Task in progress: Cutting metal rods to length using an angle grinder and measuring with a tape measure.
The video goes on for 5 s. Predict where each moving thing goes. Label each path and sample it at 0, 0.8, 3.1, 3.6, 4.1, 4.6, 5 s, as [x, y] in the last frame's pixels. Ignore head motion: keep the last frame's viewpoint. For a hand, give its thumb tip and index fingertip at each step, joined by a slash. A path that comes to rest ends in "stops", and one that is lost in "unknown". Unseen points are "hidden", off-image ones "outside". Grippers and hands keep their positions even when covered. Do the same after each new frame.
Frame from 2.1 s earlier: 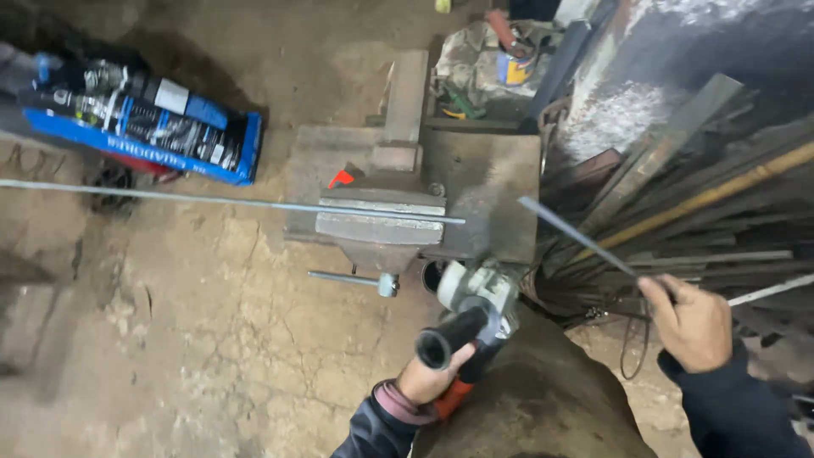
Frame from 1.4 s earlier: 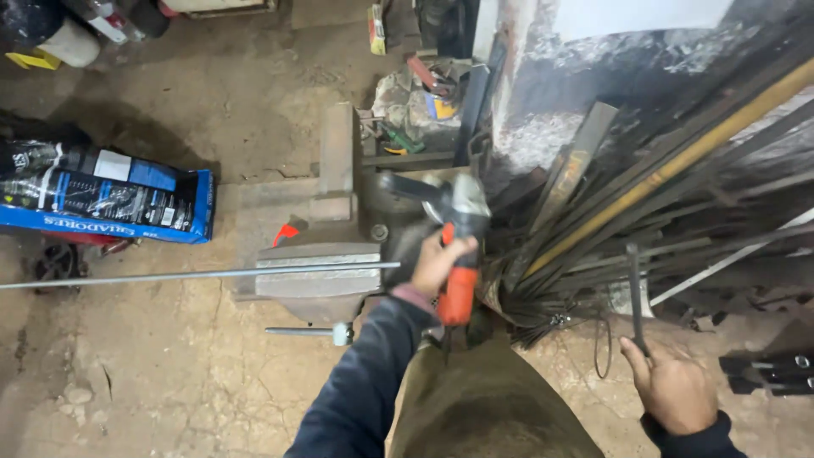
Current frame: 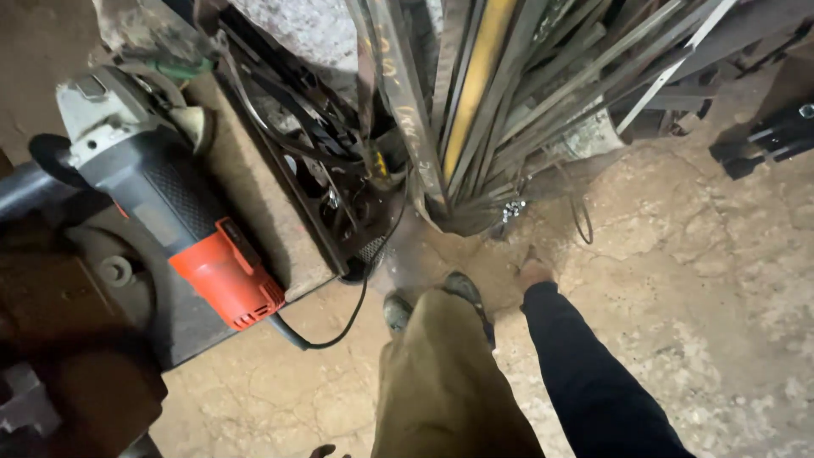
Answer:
long metal rod: outside outside outside outside [32, 293] [99, 253] [169, 206]
metal vise handle: [104, 448] [104, 448] [320, 329] outside stops
left hand: [350, 433]/[333, 424] [295, 442]/[285, 418] unknown
right hand: [513, 269]/[526, 264] [656, 166]/[436, 84] [253, 387]/[267, 374] outside outside/[2, 275] outside outside

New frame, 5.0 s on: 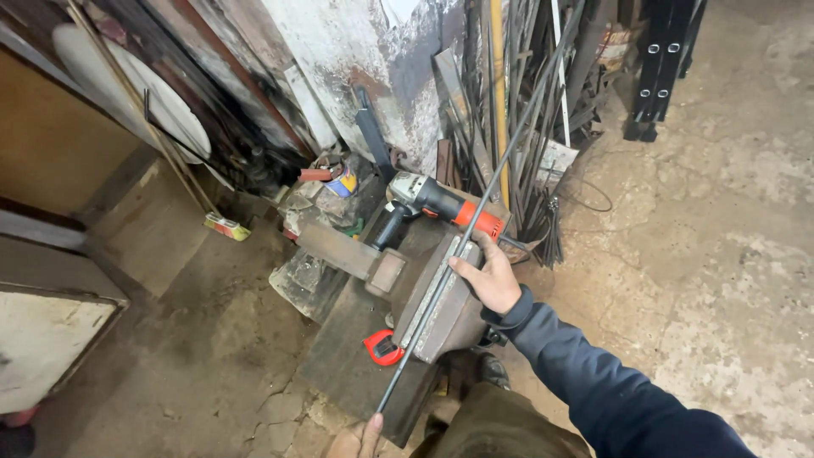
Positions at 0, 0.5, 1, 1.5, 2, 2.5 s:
long metal rod: [483, 204] [480, 207] [478, 211] [460, 219] [446, 271] [446, 271]
red tape measure: [383, 347] [383, 347] [383, 347] [383, 347] [371, 345] [376, 371]
metal vise handle: [491, 335] [491, 335] [491, 335] [474, 351] [466, 370] [476, 387]
left hand: [376, 419]/[376, 445] [371, 409]/[365, 450] [369, 411]/[349, 451] [356, 411]/outside [374, 368]/[358, 364] [388, 386]/[358, 358]
right hand: [452, 262]/[460, 232] [454, 254]/[459, 233] [500, 260]/[492, 248] [475, 373]/[477, 352] [462, 405]/[462, 374] [507, 411]/[498, 389]

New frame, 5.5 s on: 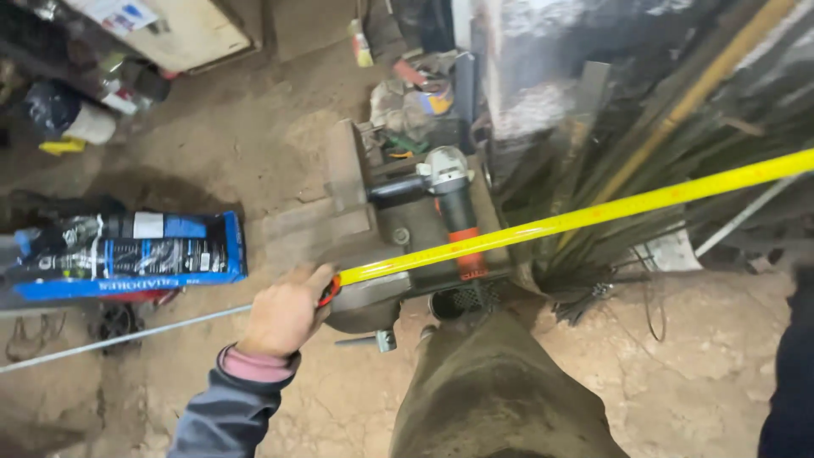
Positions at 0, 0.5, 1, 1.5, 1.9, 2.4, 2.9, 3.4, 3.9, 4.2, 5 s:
red tape measure: [327, 289] [320, 302] [313, 291] [302, 304] [292, 300] stops
hacksaw with yellow handle: hidden [503, 207] [512, 181] [576, 259] [632, 356] [613, 357] [471, 284] [464, 278] stops
left hand: [328, 308]/[331, 271] [326, 307]/[328, 290] [326, 309]/[323, 293] [313, 304]/[317, 280] [309, 301]/[312, 285] [311, 296]/[310, 286] stops

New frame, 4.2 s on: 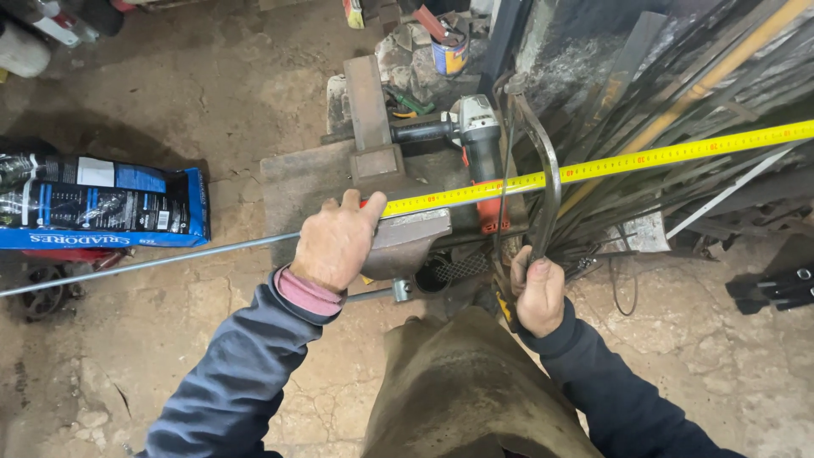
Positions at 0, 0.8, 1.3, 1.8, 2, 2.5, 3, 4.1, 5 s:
red tape measure: [365, 209] [364, 209] [363, 209] [364, 208] [365, 207] [365, 207] [367, 221] [337, 171] [305, 186]
left hand: [363, 220]/[368, 208] [367, 219]/[368, 210] [368, 219]/[368, 209] [369, 218]/[368, 210] [371, 218]/[369, 209] [369, 217]/[370, 208] [364, 214]/[366, 204] [338, 188]/[340, 147] [458, 318]/[446, 296]
right hand: [545, 263]/[517, 279] [544, 261]/[518, 282] [544, 261]/[518, 282] [544, 261]/[518, 281] [544, 262]/[518, 283] [547, 263]/[518, 282] [541, 263]/[516, 285] [542, 266]/[518, 283] [539, 248]/[522, 274]

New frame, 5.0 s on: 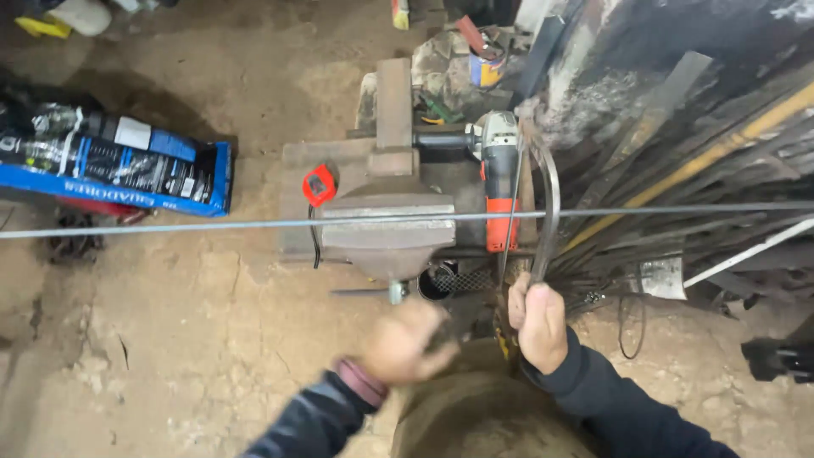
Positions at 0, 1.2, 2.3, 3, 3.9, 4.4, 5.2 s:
orange and black angle grinder: [500, 176] [500, 176] [500, 176] [500, 176] [513, 173] [533, 305] [483, 438]
hacksaw with yellow handle: [532, 232] [522, 246] [541, 223] [558, 268] [530, 167] [522, 167] [522, 167]
left hand: [450, 338]/[441, 315] [546, 410]/[522, 398] [558, 384]/[539, 382] [481, 422]/[464, 400] [536, 207]/[501, 206] [530, 345]/[505, 313] [468, 436]/[471, 409]
right hand: [540, 281]/[520, 304] [520, 203]/[529, 205] [571, 174]/[549, 178] [556, 282]/[559, 285] [532, 219]/[532, 200] [578, 233]/[569, 230] [454, 378]/[470, 378]

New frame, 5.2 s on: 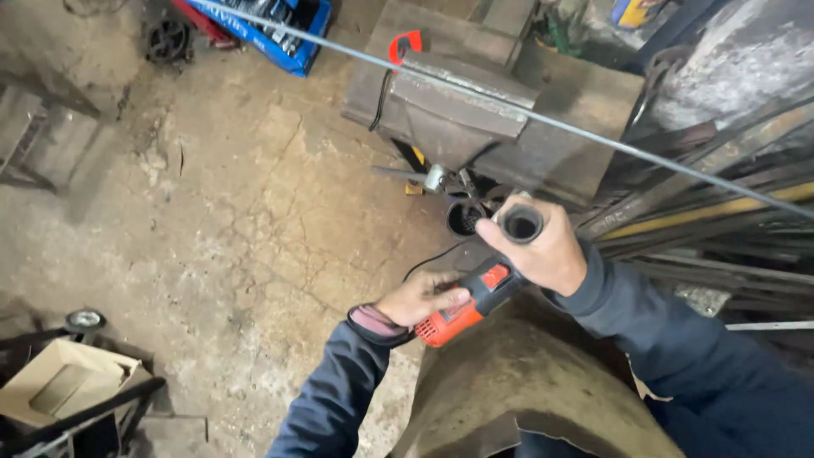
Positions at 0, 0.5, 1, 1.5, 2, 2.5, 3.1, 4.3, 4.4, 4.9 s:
orange and black angle grinder: [486, 290] [495, 267] [552, 197] [602, 155] [591, 163] [602, 155] [586, 196] [598, 188] stops
long metal rod: [509, 108] [509, 108] [509, 108] [509, 108] [509, 108] [509, 108] [462, 119] stops
left hand: [466, 298]/[476, 284] [484, 290]/[483, 277] [507, 284]/[503, 269] [550, 260]/[532, 220] [552, 255]/[527, 218] [551, 254]/[539, 229] [576, 247]/[541, 230] [583, 241]/[553, 214] [579, 244]/[546, 212] [581, 240]/[548, 209]
right hand: [484, 228]/[499, 236] [471, 255]/[495, 254] [490, 279]/[522, 272] [528, 268]/[551, 262] [526, 263]/[561, 257] [528, 258]/[560, 250] [693, 195]/[728, 183] [694, 197]/[728, 195] stops

